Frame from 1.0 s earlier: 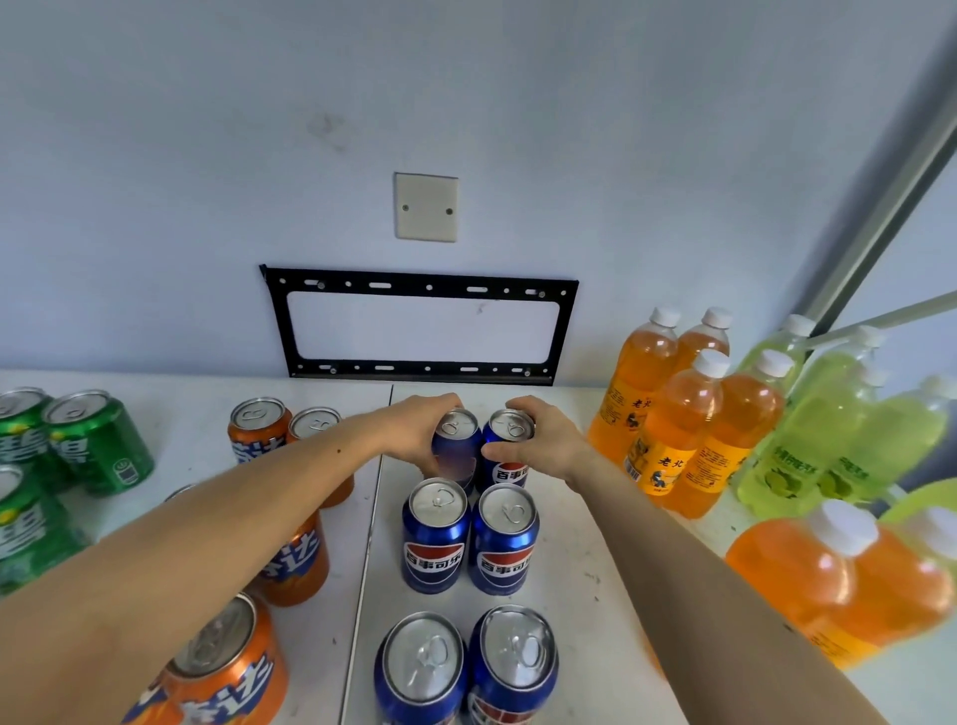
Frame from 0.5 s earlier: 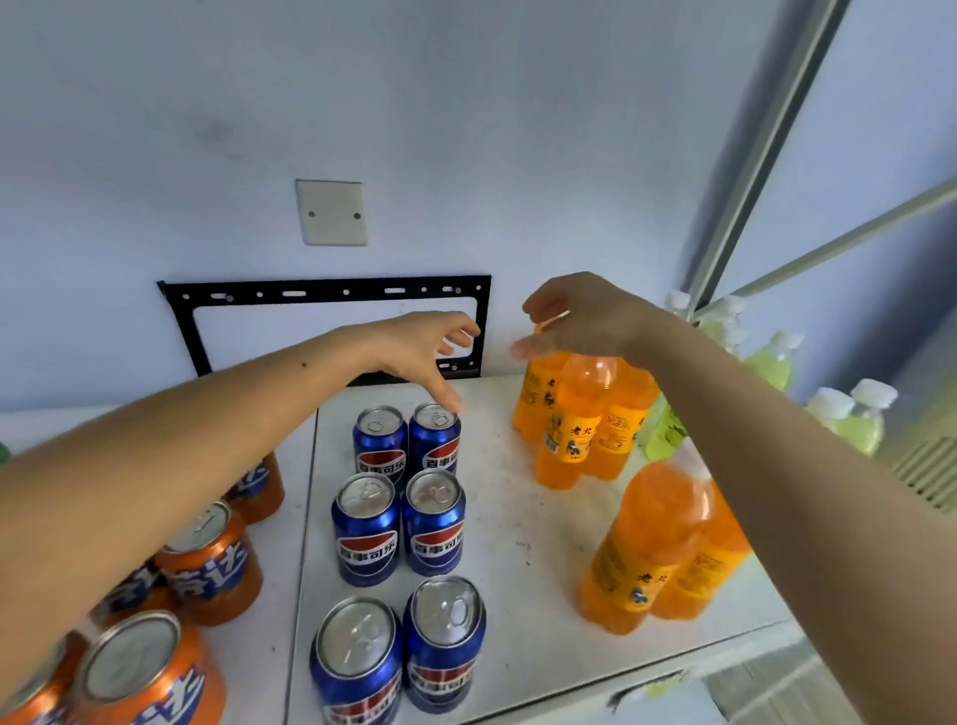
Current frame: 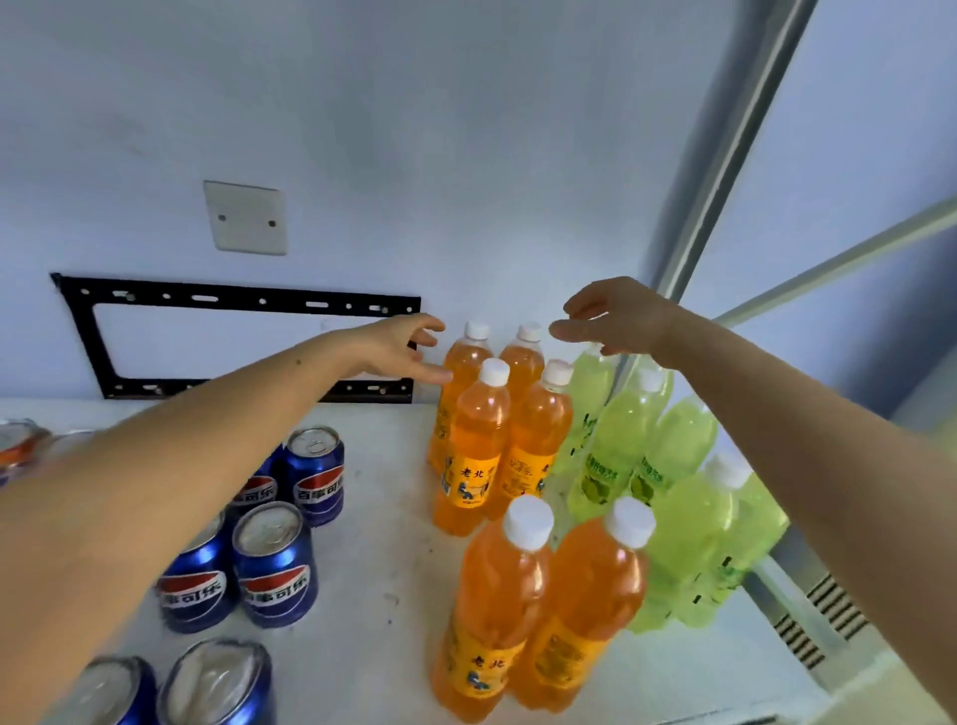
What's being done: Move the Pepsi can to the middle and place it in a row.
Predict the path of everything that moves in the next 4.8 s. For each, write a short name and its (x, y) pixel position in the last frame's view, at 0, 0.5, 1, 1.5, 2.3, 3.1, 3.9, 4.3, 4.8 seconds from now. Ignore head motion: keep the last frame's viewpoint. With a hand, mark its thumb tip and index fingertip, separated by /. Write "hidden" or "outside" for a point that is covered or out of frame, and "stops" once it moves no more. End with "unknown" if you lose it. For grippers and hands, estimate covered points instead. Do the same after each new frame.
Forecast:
orange soda bottle: (474, 451) (474, 451) (474, 451) (477, 446) (476, 431) (532, 449) stops
orange soda bottle: (534, 441) (534, 441) (534, 441) (533, 443) (536, 443) (570, 445) stops
orange soda bottle: (492, 613) (492, 613) (492, 613) (492, 613) (492, 613) (486, 584) (473, 572) (436, 587) (436, 587)
orange soda bottle: (583, 608) (583, 608) (583, 608) (583, 608) (583, 608) (571, 587) (564, 577) (544, 584) (544, 584)
lime soda bottle: (740, 546) (740, 546) (740, 546) (740, 546) (740, 546) (740, 546) (740, 546) (740, 546) (767, 555)
left hand: (452, 380)/(446, 324) (492, 355)/(484, 336) (484, 354)/(479, 329) (502, 412)/(493, 356) (505, 450)/(491, 368) outside/(501, 572) (527, 695)/(488, 539) (781, 561)/(718, 389) (754, 511)/(722, 462)
right hand: (550, 328)/(566, 314) (504, 337)/(530, 341) (505, 329)/(523, 322) (528, 384)/(553, 378) (521, 383)/(567, 377) (599, 578)/(595, 522) (634, 544)/(649, 489) (798, 495)/(795, 438) (780, 481)/(773, 445)

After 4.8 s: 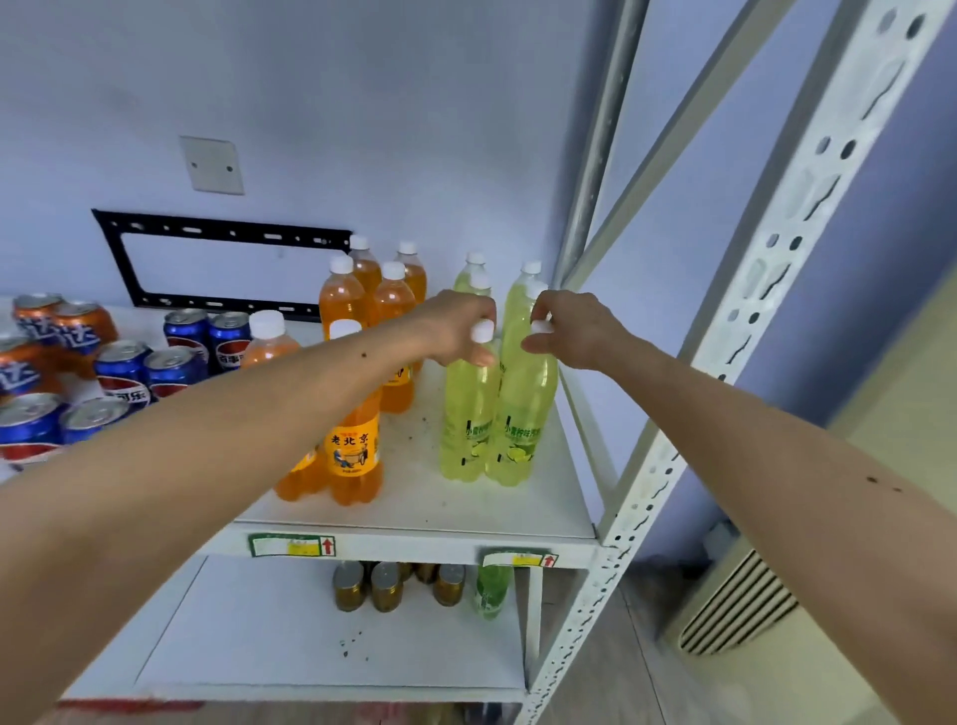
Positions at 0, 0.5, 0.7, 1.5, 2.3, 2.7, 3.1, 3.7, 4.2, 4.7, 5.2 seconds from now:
lime soda bottle: (470, 407) (475, 424) (472, 423) (480, 424) stops
lime soda bottle: (523, 410) (533, 430) (531, 430) (538, 424) stops
lime soda bottle: (477, 287) (477, 287) (477, 287) (477, 287) (464, 336) (469, 345) (470, 351) (476, 360) stops
lime soda bottle: (528, 303) (528, 303) (528, 303) (528, 303) (519, 348) (521, 355) stops
lime soda bottle: (468, 271) (468, 271) (468, 271) (468, 271) (468, 271) (468, 271) (468, 271) (438, 273) (448, 271) stops
left hand: (493, 363)/(486, 330) (500, 389)/(507, 353) (494, 396)/(500, 353) (466, 309)/(477, 254) (488, 310)/(483, 289) (481, 332)/(490, 305) (482, 333)/(486, 306) (477, 277)/(486, 247) (477, 294)/(490, 274) (490, 294)/(487, 271) (489, 298)/(478, 275)
right hand: (523, 343)/(537, 321) (534, 363)/(537, 337) (531, 360)/(539, 337) (517, 263)/(543, 284) (525, 301)/(526, 288) (510, 308)/(529, 301) (504, 307)/(517, 298) (507, 265)/(538, 254) (518, 281)/(524, 274) (511, 284)/(521, 275) (512, 288)/(521, 277)

